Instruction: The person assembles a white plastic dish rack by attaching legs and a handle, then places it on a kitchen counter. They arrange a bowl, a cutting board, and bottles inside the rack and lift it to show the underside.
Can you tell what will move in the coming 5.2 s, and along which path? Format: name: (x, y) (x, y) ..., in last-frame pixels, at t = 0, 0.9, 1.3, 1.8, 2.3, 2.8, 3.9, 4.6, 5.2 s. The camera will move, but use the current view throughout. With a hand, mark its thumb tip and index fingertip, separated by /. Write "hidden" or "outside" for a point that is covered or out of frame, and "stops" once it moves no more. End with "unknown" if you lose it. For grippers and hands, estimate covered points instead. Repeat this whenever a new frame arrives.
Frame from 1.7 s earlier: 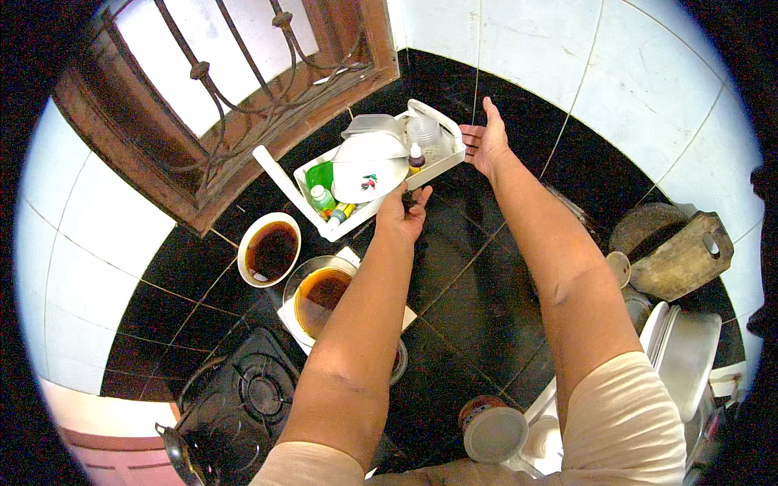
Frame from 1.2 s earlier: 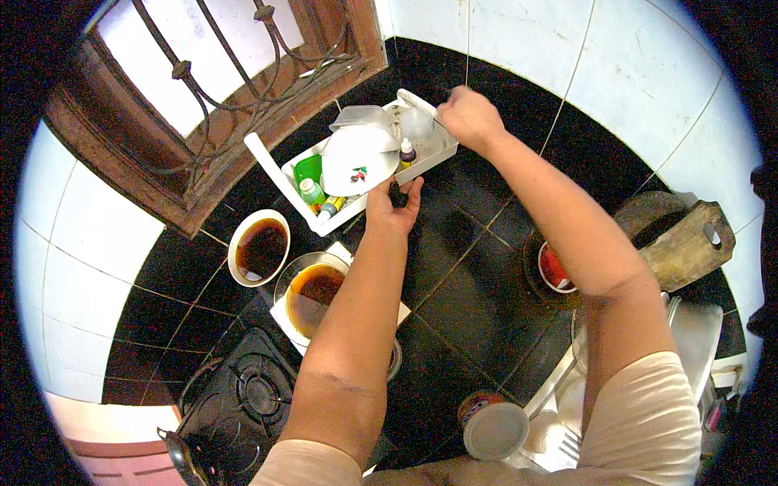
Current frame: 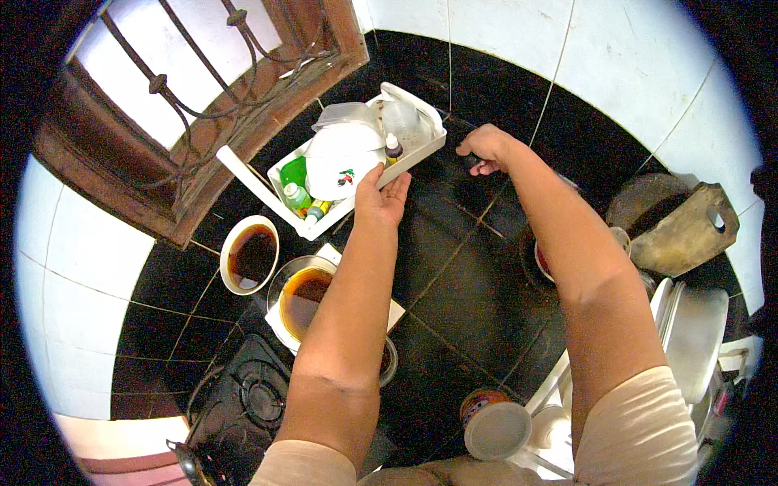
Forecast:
black caster wheel: (472, 160) (435, 151) (438, 148) (445, 152) (445, 154) (448, 148) (450, 141) (443, 146) hidden
right hand: (453, 150)/(459, 153) (434, 144)/(430, 135) (437, 143)/(433, 133) (434, 138)/(431, 137) (435, 137)/(432, 133) (443, 131)/(437, 132) (447, 126)/(443, 127) (441, 135)/(438, 130) (441, 111)/(436, 118)

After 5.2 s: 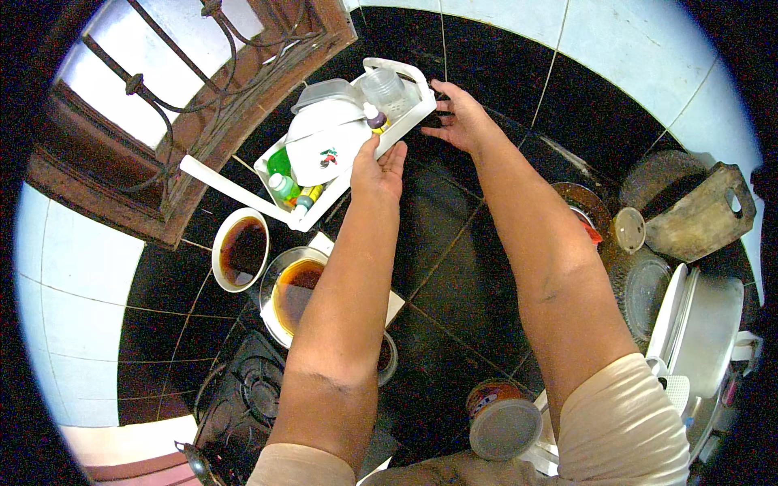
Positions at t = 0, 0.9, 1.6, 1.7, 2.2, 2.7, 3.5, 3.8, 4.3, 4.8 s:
white plastic rack tray: (343, 149) (348, 136) (349, 130) (350, 130) (353, 132) (352, 131) (353, 129) (351, 131) (359, 125) (368, 118)
white bowl with floral print: (327, 145) (337, 130) (339, 125) (339, 125) (343, 127) (344, 124) (348, 124) (347, 123) (357, 117) (366, 112)
clear square plastic container: (326, 94) (333, 82) (335, 79) (336, 80) (339, 82) (338, 81) (340, 80) (340, 79) (352, 73) (361, 70)
clear plastic cup: (382, 87) (390, 77) (392, 76) (393, 76) (396, 80) (395, 78) (399, 78) (398, 76) (409, 72) (421, 72)
green plastic lid: (278, 163) (288, 150) (290, 145) (291, 145) (293, 146) (295, 144) (296, 143) (296, 144) (306, 135) (313, 128)
green-capped bottle: (283, 187) (296, 170) (299, 164) (299, 164) (302, 163) (303, 160) (304, 159) (305, 161) (311, 154) (320, 144)
small dark bottle with white cap: (376, 119) (386, 106) (389, 103) (389, 103) (392, 107) (393, 103) (397, 105) (394, 101) (403, 98) (416, 97)
small yellow-labelled bottle: (306, 199) (320, 182) (322, 175) (323, 175) (325, 176) (327, 172) (328, 172) (328, 172) (335, 165) (343, 156)
left hand: (371, 134)/(376, 137) (384, 118)/(388, 122) (386, 117)/(389, 121) (386, 117)/(390, 121) (387, 119)/(391, 121) (387, 116)/(392, 119) (351, 222)/(325, 217) (332, 212)/(304, 200) (333, 179)/(323, 178) (333, 169)/(327, 172)
right hand: (434, 84)/(429, 93) (413, 89)/(426, 94) (416, 91)/(431, 96) (417, 92)/(433, 97) (420, 94)/(424, 93) (423, 93)/(432, 96) (427, 93)/(434, 98) (430, 86)/(437, 91) (437, 85)/(442, 88) (443, 84)/(451, 87)

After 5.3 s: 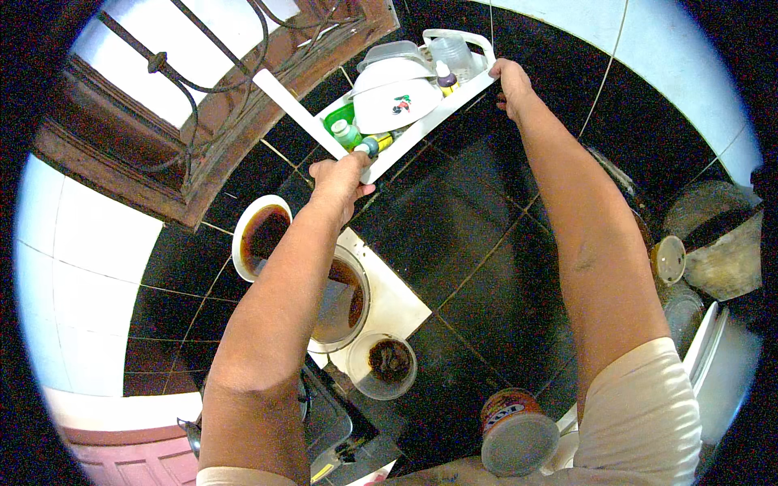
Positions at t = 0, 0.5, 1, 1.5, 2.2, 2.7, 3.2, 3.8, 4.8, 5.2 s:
white plastic rack tray: (401, 107) (403, 115) (398, 116) (400, 122) (382, 129) (337, 138) (327, 143) (334, 117) stops
white bowl with floral print: (396, 97) (398, 105) (396, 107) (409, 119) (412, 126) (392, 132) (392, 140) (402, 139) stops
clear square plastic container: (393, 53) (394, 61) (391, 64) (401, 73) (398, 78) (366, 89) (360, 96) (372, 85) (385, 98) (386, 91)
clear plastic cup: (452, 56) (456, 66) (452, 71) (459, 79) (454, 81) (417, 82) (403, 86) (422, 85) (434, 73) (443, 72)
green plastic lid: (339, 117) (340, 123) (339, 122) (338, 132) (304, 158) (263, 168) (256, 174) (265, 134) stops
green-capped bottle: (346, 135) (346, 140) (343, 137) (361, 152) (353, 172) (335, 179) (337, 189) (332, 168) stops
small dark bottle with white cap: (447, 80) (450, 93) (447, 97) (459, 107) (455, 113) (412, 117) (404, 119) (426, 101) stops
small yellow-labelled bottle: (374, 145) (374, 152) (369, 148) (383, 164) (381, 184) (353, 189) (351, 182) (349, 171) stops
left hand: (369, 156)/(346, 163) (367, 161)/(358, 167) (367, 160)/(358, 171) (380, 179)/(371, 187) (389, 205)/(372, 196) (326, 180)/(337, 183) (318, 191)/(316, 191) (371, 97)/(356, 94) (369, 81)/(357, 83) (381, 75)/(376, 93)
right hand: (487, 70)/(492, 72) (496, 95)/(498, 88) (493, 95)/(501, 95) (496, 102)/(507, 100) (513, 121)/(516, 120) (471, 205)/(481, 190) (401, 90)/(429, 95) (412, 74)/(461, 77) (422, 68)/(465, 70) (439, 65)/(470, 66)

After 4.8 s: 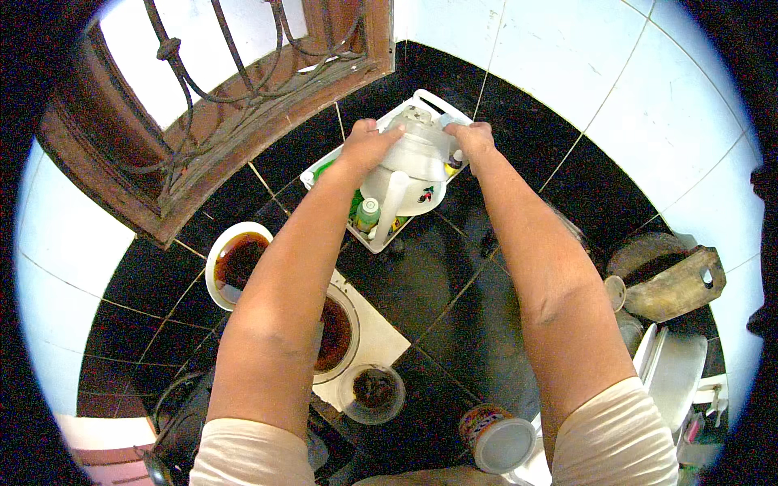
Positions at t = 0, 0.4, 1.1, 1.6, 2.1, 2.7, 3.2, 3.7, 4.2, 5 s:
white bowl with floral print: (407, 185) (407, 185) (407, 185) (402, 183) (397, 180) (399, 142) (416, 124) (504, 119) (485, 262) (514, 283)
clear square plastic container: (411, 148) (416, 144) (414, 125) (500, 281) (502, 331) (477, 348) (479, 361) stops
clear glass bowl: hidden hidden hidden hidden hidden hidden (408, 168) (408, 168) (414, 167) (441, 52)
left hand: (401, 130)/(378, 125) (417, 128)/(399, 140) (420, 96)/(416, 92) (552, 254)/(543, 190) (504, 359)/(501, 296) (483, 346)/(459, 307) (354, 258)/(342, 260) (382, 146)/(358, 148) (397, 176)/(382, 174) (401, 50)/(394, 60)
right hand: (442, 125)/(472, 131) (454, 124)/(475, 127) (454, 118)/(468, 124) (463, 135)/(479, 121) (416, 217)/(393, 143) (403, 170)/(402, 121) (453, 128)/(447, 103) (537, 115)/(521, 89) (506, 253)/(489, 233) (536, 126)/(517, 155)

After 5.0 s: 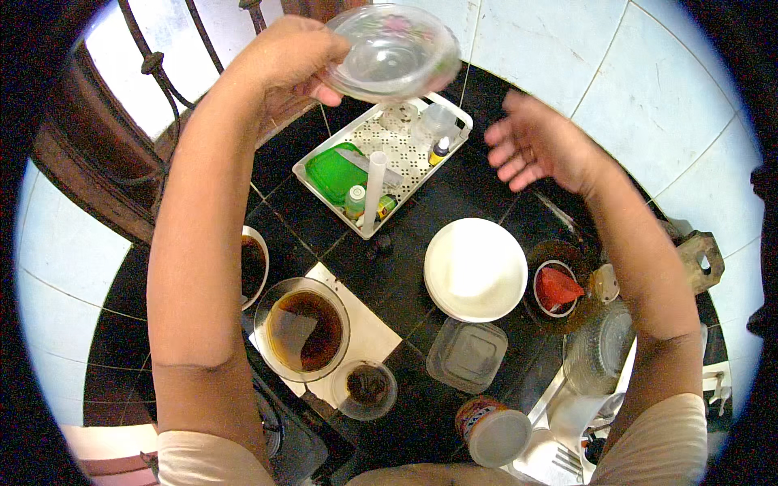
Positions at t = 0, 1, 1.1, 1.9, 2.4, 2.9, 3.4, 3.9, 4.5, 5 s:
white plastic rack tray: (383, 163) (383, 163) (383, 163) (387, 152) (387, 152) (382, 154) (370, 150) (362, 152) (470, 333) hidden
clear glass bowl: (389, 52) (478, 268) (476, 271) (507, 353) stops
black caster wheel: (381, 247) (381, 247) (381, 247) (381, 247) (381, 247) (381, 247) (381, 247) (404, 232) (437, 212) outside
clear plastic cup: (435, 123) (435, 123) (435, 123) (442, 126) (445, 125) (444, 127) (433, 98) (484, 81) (653, 165) hidden
green plastic lid: (334, 173) (334, 173) (334, 173) (341, 158) (338, 157) (334, 164) (320, 155) (269, 159) (237, 321) hidden
green-capped bottle: (355, 202) hidden hidden hidden (379, 176) (382, 174) (366, 161) (346, 180) (347, 232) hidden
small dark bottle with white cap: (439, 151) (439, 151) (439, 151) (436, 152) (445, 148) (442, 153) (417, 126) (423, 136) (620, 349) hidden
small yellow-labelled bottle: (384, 208) (384, 208) (384, 208) (370, 197) (391, 191) (388, 195) (371, 187) (334, 249) outside hidden
steel knife: (367, 165) (367, 165) (367, 165) (379, 164) (395, 165) (391, 161) (383, 146) (374, 154) (487, 307) hidden
left hand: (359, 52)/(356, 63) (305, 268)/(294, 282) (296, 238)/(287, 248) (350, 183)/(347, 188) (351, 191)/(351, 184) (342, 183)/(347, 177) (315, 177)/(329, 168) (253, 194)/(270, 181) (173, 334)/(204, 277) unknown
right hand: (507, 116)/(492, 147) (509, 250)/(502, 240) (501, 253)/(500, 242) (489, 251)/(498, 244) (473, 240)/(481, 226) (431, 237)/(435, 231) (432, 260)/(434, 263) (382, 267)/(373, 241) (441, 261)/(448, 244) outside

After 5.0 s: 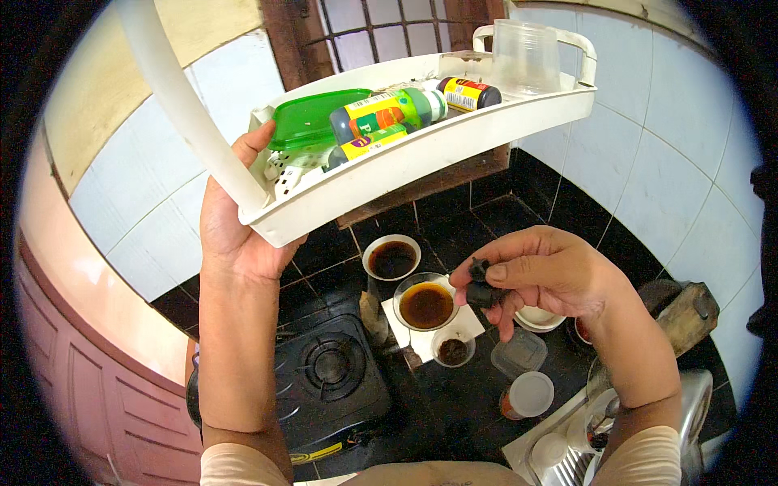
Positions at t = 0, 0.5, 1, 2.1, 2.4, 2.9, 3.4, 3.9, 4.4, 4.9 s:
black caster wheel: (483, 286) outside hidden hidden hidden hidden hidden hidden hidden hidden

